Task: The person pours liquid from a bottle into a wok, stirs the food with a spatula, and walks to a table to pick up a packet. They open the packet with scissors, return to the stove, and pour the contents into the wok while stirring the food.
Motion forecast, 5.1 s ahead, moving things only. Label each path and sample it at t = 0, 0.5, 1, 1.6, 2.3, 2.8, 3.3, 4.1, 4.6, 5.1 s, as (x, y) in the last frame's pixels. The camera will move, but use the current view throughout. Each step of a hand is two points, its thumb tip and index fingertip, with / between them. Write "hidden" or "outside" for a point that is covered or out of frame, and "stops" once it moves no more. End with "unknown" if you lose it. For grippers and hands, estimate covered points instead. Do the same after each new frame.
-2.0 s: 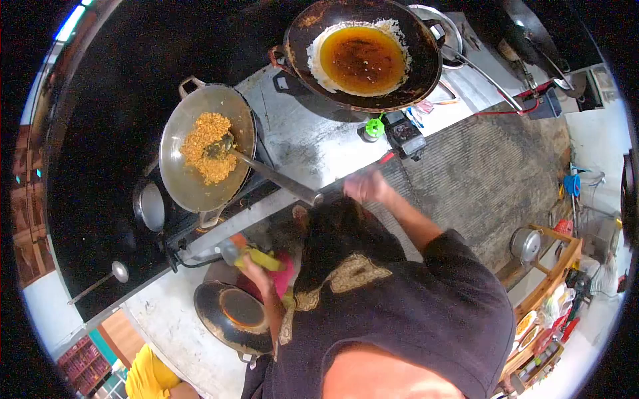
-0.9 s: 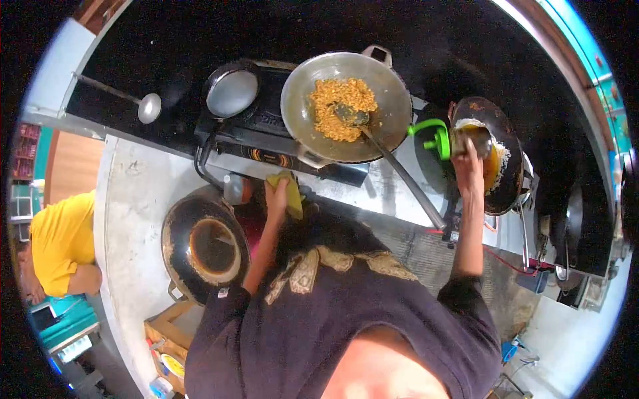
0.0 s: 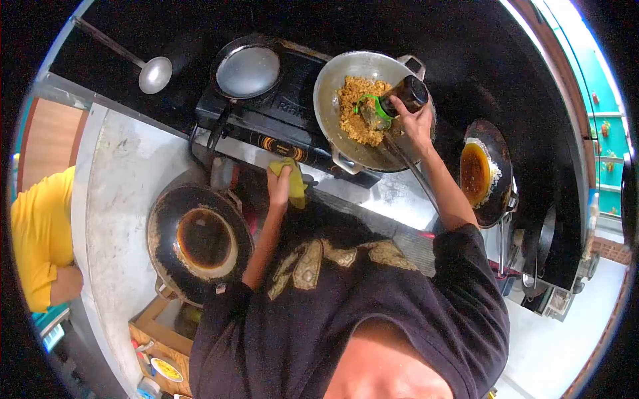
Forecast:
dark sauce squeeze bottle with green cap: (401, 98) (410, 102) (405, 100) (421, 71) (425, 112) (406, 182) (434, 226) (438, 212) stops
long-handled metal spatula: (409, 167) (409, 167) (409, 167) (409, 167) (409, 167) (409, 167) (409, 167) (409, 167) (429, 144) (451, 111)
yellow-green cloth: (291, 180) (292, 182) (292, 182) (288, 184) (302, 194) (309, 218) (344, 264) (338, 203) (340, 174) (336, 169)
left hand: (287, 166)/(282, 161) (288, 169)/(282, 163) (290, 168)/(282, 162) (286, 170)/(280, 164) (302, 180)/(297, 173) (311, 205)/(308, 198) (351, 249)/(347, 243) (332, 190)/(333, 184) (337, 160)/(332, 155) (336, 156)/(323, 152)
right hand: (394, 97)/(414, 87) (400, 104)/(424, 94) (397, 100)/(419, 91) (413, 72)/(437, 67) (443, 116)/(426, 107) (424, 175)/(404, 169) (444, 227)/(436, 218) (467, 206)/(454, 195) (437, 151)/(436, 145) (453, 110)/(455, 108)

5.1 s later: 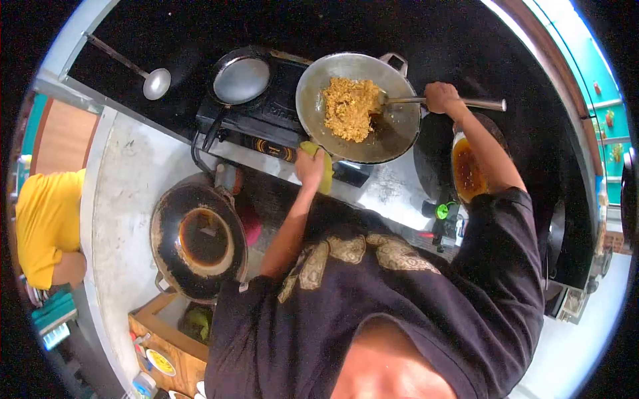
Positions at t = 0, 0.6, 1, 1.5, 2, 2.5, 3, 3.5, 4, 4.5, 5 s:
long-handled metal spatula: (431, 100) (451, 90) (409, 135) (410, 103) (413, 139) (413, 136) (421, 150) (448, 108) (430, 88) (413, 125) (416, 110)
yellow-green cloth: (319, 165) (323, 168) (322, 168) (333, 173) (337, 173) (339, 172) (337, 173) (331, 171) (328, 170) (328, 168) (333, 171)
left hand: (319, 151)/(307, 149) (320, 151)/(304, 145) (319, 149)/(309, 144) (329, 154)/(317, 150) stops
right hand: (432, 98)/(435, 96) (447, 92)/(449, 89) (400, 138)/(408, 137) (409, 103)/(408, 102) (405, 143)/(406, 143) (404, 138)/(404, 139) (413, 152)/(413, 152) (431, 108)/(434, 106) (427, 91)/(422, 85) (401, 127)/(407, 126) (409, 108)/(411, 108)

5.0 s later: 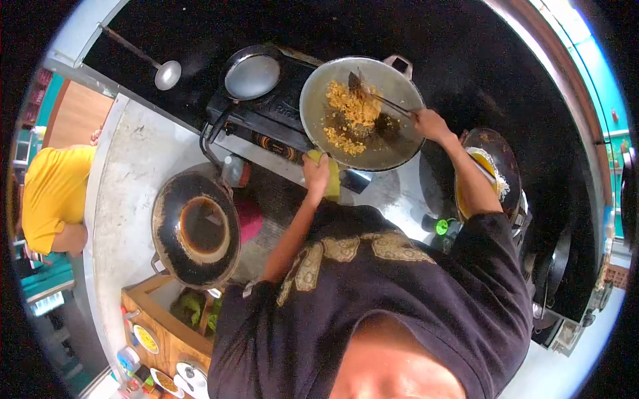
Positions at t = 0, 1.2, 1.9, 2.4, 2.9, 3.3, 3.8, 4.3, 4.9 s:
long-handled metal spatula: (419, 119) (424, 147) (429, 148) (440, 111) (417, 114) (398, 122) (408, 130) (430, 111) (418, 86)
left hand: (324, 156)/(312, 154) (327, 158)/(315, 155) (325, 157)/(313, 156) (325, 159)/(317, 157) (327, 160)/(321, 157) (332, 163)/(324, 159) (333, 162)/(325, 160) (331, 161)/(320, 156) (323, 155)/(318, 149)
right hand: (411, 116)/(414, 116) (407, 147)/(408, 146) (415, 151)/(416, 149) (427, 122)/(434, 121) (401, 120)/(403, 118) (381, 124)/(383, 122) (391, 128)/(393, 127) (416, 113)/(416, 112) (410, 87)/(410, 84)

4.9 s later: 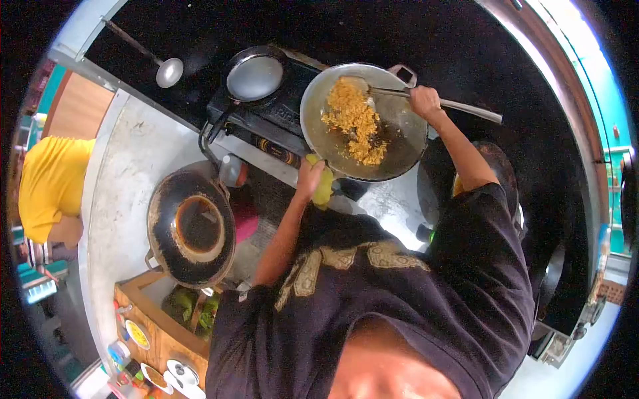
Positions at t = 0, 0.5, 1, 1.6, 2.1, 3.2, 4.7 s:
long-handled metal spatula: (421, 97) (416, 80) (450, 98) (441, 98) (425, 149) (410, 126) (432, 143)
yellow-green cloth: (321, 182) (321, 180) (320, 179) (319, 178) (320, 179) (336, 187) (339, 188)
left hand: (321, 162)/(317, 156) (319, 162)/(313, 156) (320, 161)/(316, 156) (320, 159)/(317, 157) (319, 158)/(316, 156) (334, 169)/(328, 165) (335, 170)/(330, 167)
right hand: (413, 98)/(413, 94) (406, 83)/(405, 82) (432, 94)/(438, 92) (425, 105)/(428, 98) (404, 151)/(410, 146) (371, 133)/(378, 125) (404, 152)/(407, 150)

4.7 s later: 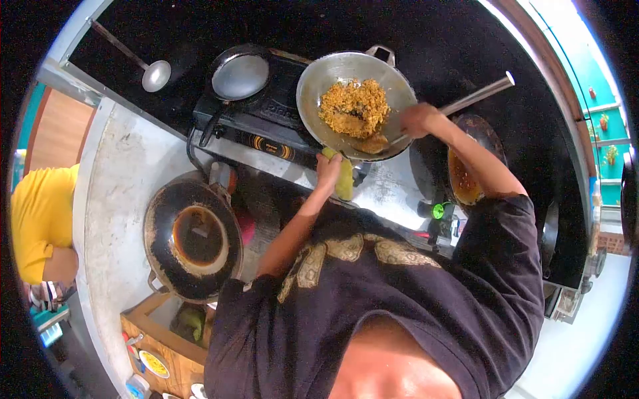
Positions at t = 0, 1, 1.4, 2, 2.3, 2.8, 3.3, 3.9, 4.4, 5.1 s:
long-handled metal spatula: (431, 118) (401, 139) (424, 145) (424, 135) (427, 136) (441, 126) (429, 135) (431, 122) (447, 99) (441, 90)
yellow-green cloth: (342, 174) (342, 174) (338, 171) (334, 169) (328, 169) stops
left hand: (338, 156)/(330, 155) (335, 158)/(325, 155) (333, 155)/(326, 154) (332, 153)/(326, 149) (327, 151)/(321, 147) (325, 148)/(320, 146) (328, 149)/(324, 145) (325, 152)/(319, 150) (331, 153)/(319, 153) (328, 150)/(317, 148)
right hand: (407, 128)/(408, 127) (385, 139)/(387, 141) (407, 143)/(408, 144) (407, 134)/(408, 136) (414, 136)/(413, 136) (424, 129)/(420, 127) (411, 134)/(411, 133) (414, 128)/(413, 126) (432, 108)/(432, 104) (425, 93)/(425, 89)

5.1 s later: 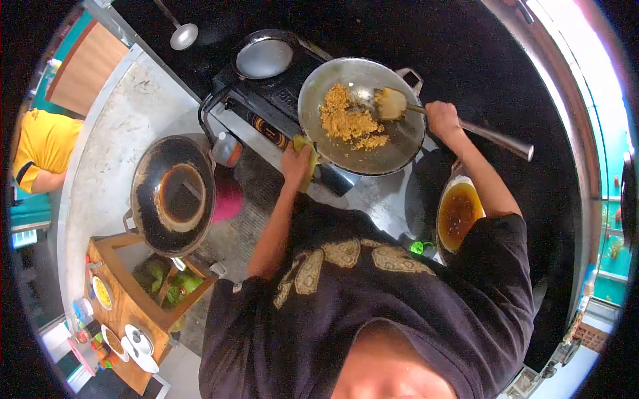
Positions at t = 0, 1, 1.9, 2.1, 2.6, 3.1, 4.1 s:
long-handled metal spatula: (449, 120) (402, 116) (398, 160) (399, 169) (419, 144) (420, 130) (403, 151)
yellow-green cloth: (307, 162) (312, 164) (316, 168) stops
silver two-handled wok with fried food: (361, 116) (358, 114) (354, 112) stops
left hand: (308, 147)/(301, 142) (312, 150)/(305, 146) (314, 156)/(310, 154) stops
right hand: (431, 118)/(432, 115) (392, 113)/(394, 114) (380, 155)/(381, 156) (376, 157)/(377, 157) (384, 149)/(395, 147) (398, 119)/(403, 122) (385, 143)/(389, 141)

